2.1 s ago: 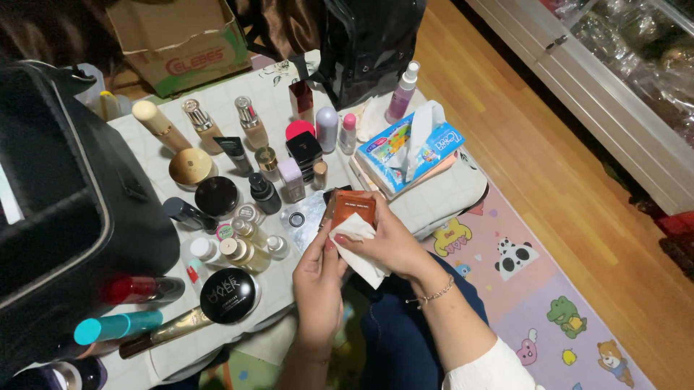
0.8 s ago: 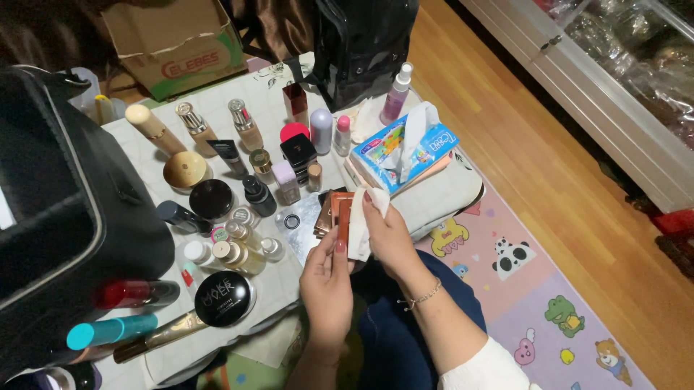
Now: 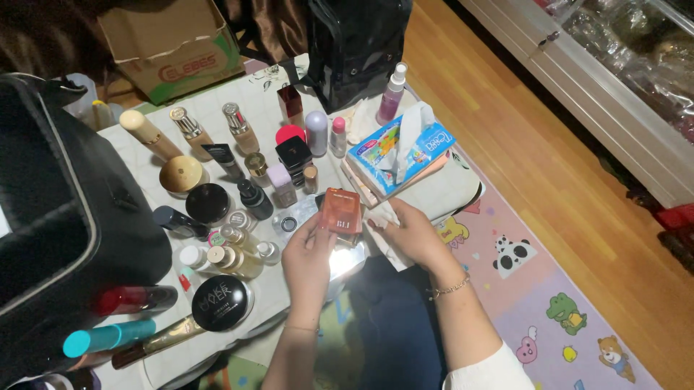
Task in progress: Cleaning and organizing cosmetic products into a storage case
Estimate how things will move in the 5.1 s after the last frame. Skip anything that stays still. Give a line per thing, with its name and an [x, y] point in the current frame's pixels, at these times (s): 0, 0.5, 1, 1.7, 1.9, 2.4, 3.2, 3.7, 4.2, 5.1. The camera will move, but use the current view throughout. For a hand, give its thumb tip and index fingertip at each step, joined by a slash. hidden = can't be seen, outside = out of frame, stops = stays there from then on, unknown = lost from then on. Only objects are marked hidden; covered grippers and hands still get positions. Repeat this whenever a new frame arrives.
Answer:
white tissue: [384, 225] [378, 232] [382, 231] [380, 252] [380, 253] [369, 245] [53, 382] outside outside outside
left hand: [324, 227]/[318, 215] [325, 225]/[318, 214] [321, 234]/[314, 217] [319, 240]/[313, 219] [321, 243]/[313, 221] [329, 269]/[324, 245] outside/[12, 382] outside outside outside
right hand: [376, 228]/[377, 211] [365, 229]/[371, 218] [375, 227]/[375, 211] [371, 238]/[365, 223] [371, 240]/[361, 222] [365, 244]/[360, 221] [50, 364]/[46, 339] outside outside outside

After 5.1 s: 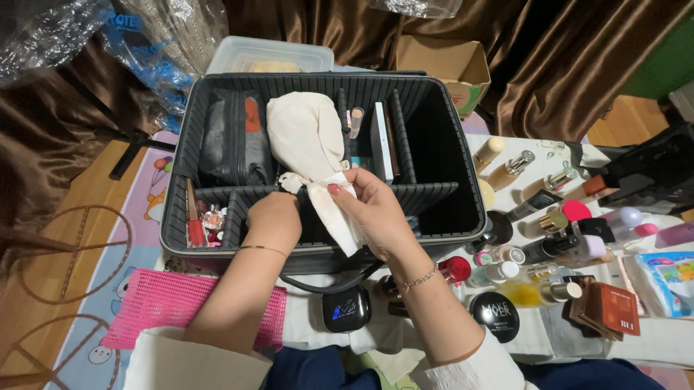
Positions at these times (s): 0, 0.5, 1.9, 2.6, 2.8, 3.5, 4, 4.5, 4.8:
white tissue: [336, 211] [359, 220] [453, 304] [449, 302] [446, 303] [461, 315] [454, 304] [431, 306] [433, 309]
beige square compact: hidden [320, 216] hidden hidden hidden [448, 311] [443, 312] [439, 301] [438, 294]
left hand: [287, 215]/[287, 219] [297, 223]/[297, 217] [427, 306]/[446, 283] [434, 302]/[457, 267] [437, 302]/[457, 261] [424, 293]/[454, 258] [422, 288]/[447, 253] [407, 281]/[435, 253] [401, 283]/[430, 249]
right hand: [330, 186]/[330, 184] [365, 195]/[361, 191] [444, 291]/[470, 277] [447, 289]/[464, 283] [441, 291]/[464, 283] [461, 290]/[456, 279] [460, 273]/[460, 261] [422, 291]/[461, 259] [425, 295]/[454, 258]

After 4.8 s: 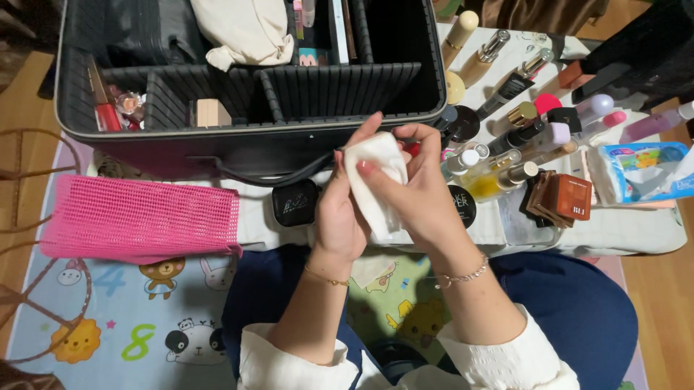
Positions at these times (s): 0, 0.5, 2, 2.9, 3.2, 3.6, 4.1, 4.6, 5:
white tissue: [376, 182] [378, 184] [375, 202] [361, 199] [369, 166] [372, 203] [377, 206] [358, 163] [373, 172]
beige square compact: [372, 154] [369, 143] [355, 150] [345, 153] [343, 155] [346, 158] stops
left hand: [337, 149]/[373, 117] [341, 148]/[383, 117] [312, 142]/[346, 103] [308, 148]/[341, 113] [321, 147]/[356, 113] [308, 145]/[343, 110] [305, 151]/[343, 116] [350, 172]/[364, 145] [355, 168]/[369, 134]
right hand: [365, 164]/[401, 130] [366, 163]/[402, 133] [355, 182]/[392, 132] [343, 181]/[388, 133] [382, 134]/[396, 135] [358, 189]/[393, 142] [371, 180]/[399, 149] [346, 152]/[390, 133] [361, 135]/[378, 132]

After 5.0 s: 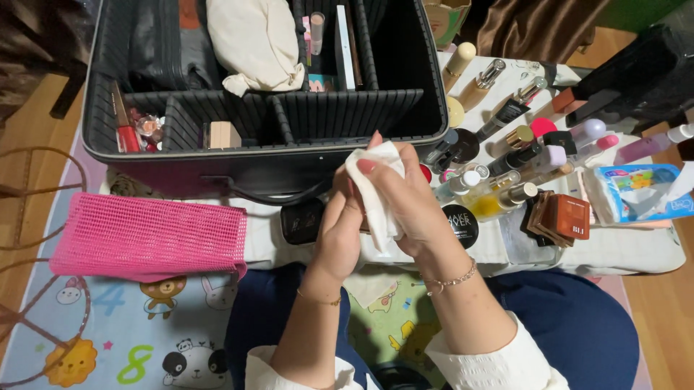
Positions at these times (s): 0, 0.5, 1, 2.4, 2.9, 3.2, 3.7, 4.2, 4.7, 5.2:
white tissue: [375, 193] [379, 181] [356, 200] [353, 213] [394, 199] [374, 186] [370, 182] [380, 191] [345, 166] [351, 184]
beige square compact: [353, 180] [356, 179] [370, 163] [336, 181] [342, 182] [349, 190] [350, 192] [336, 176] [337, 171] [339, 165]
left hand: [359, 189]/[372, 157] [350, 181]/[381, 155] [343, 177]/[361, 129] [285, 173]/[331, 145] [312, 160]/[331, 158] [332, 159]/[345, 160] [329, 158]/[343, 160] [285, 163]/[333, 141] [300, 172]/[341, 150] [304, 162]/[345, 144]
right hand: [365, 158]/[380, 155] [380, 146]/[384, 146] [343, 196]/[371, 156] [347, 219]/[361, 146] [378, 203]/[391, 178] [356, 181]/[372, 164] [359, 164]/[366, 160] [362, 191]/[379, 169] [326, 171]/[346, 151] [351, 175]/[351, 142]

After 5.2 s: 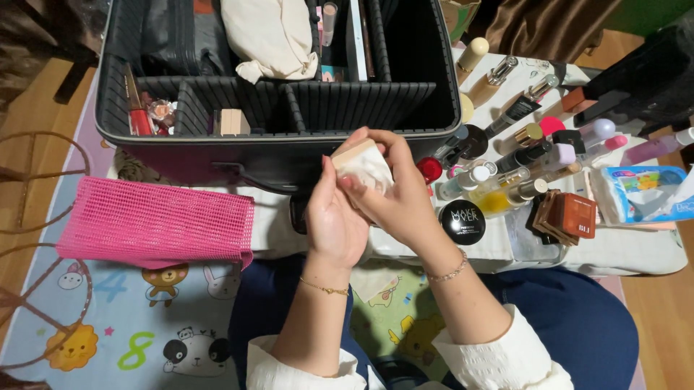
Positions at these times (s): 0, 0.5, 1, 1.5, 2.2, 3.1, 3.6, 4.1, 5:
white tissue: [365, 173] [392, 155] [370, 182] [368, 163] [360, 174] [361, 168] [381, 163] [383, 150] [382, 160]
beige square compact: [354, 155] [359, 177] [355, 157] hidden hidden hidden [350, 173] [353, 178] [349, 173]
left hand: [320, 150]/[360, 134] [332, 158]/[364, 135] [323, 159]/[353, 127] [325, 156]/[359, 128] [309, 159]/[354, 128] [294, 169]/[359, 129] [323, 158]/[350, 126] [328, 159]/[353, 128] [321, 156]/[349, 125]
right hand: [367, 164]/[367, 132] [383, 137]/[376, 138] [362, 177]/[388, 159] [352, 157]/[388, 126] [350, 187]/[373, 135] [354, 181]/[372, 136] [379, 173]/[372, 134] [377, 155]/[376, 132] [376, 168]/[371, 137]

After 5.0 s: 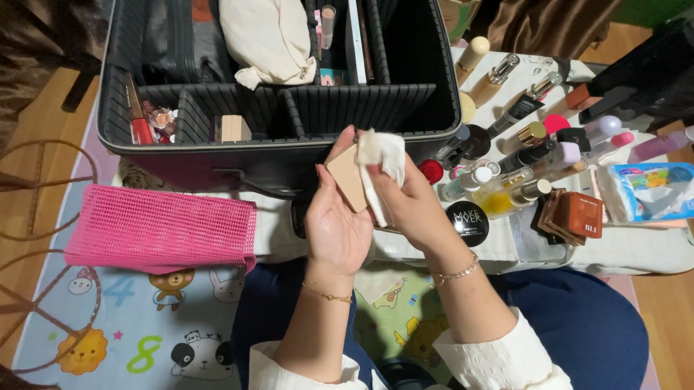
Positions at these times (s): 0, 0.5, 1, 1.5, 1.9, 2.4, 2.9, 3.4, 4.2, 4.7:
white tissue: [381, 165] [397, 191] [599, 188] [692, 208] [650, 218] [660, 221] [656, 222] [530, 209] [297, 106] [295, 113]
beige square compact: [348, 178] [361, 171] [474, 203] [587, 231] [593, 203] [590, 201] [585, 204] stops
left hand: [319, 162]/[347, 130] [332, 160]/[363, 130] [447, 170]/[487, 160] [612, 229]/[606, 211] [614, 202]/[597, 178] [610, 197]/[596, 178] [677, 229]/[650, 205] [531, 212]/[518, 198] [229, 118]/[232, 127] [234, 125]/[238, 126]
right hand: [375, 172]/[369, 142] [385, 197]/[388, 134] [585, 191]/[603, 168] [692, 207]/outside [659, 208]/[661, 200] [669, 212]/[668, 205] [677, 205]/[663, 202] [524, 202]/[520, 182] [291, 82]/[291, 82] [281, 93]/[281, 86]

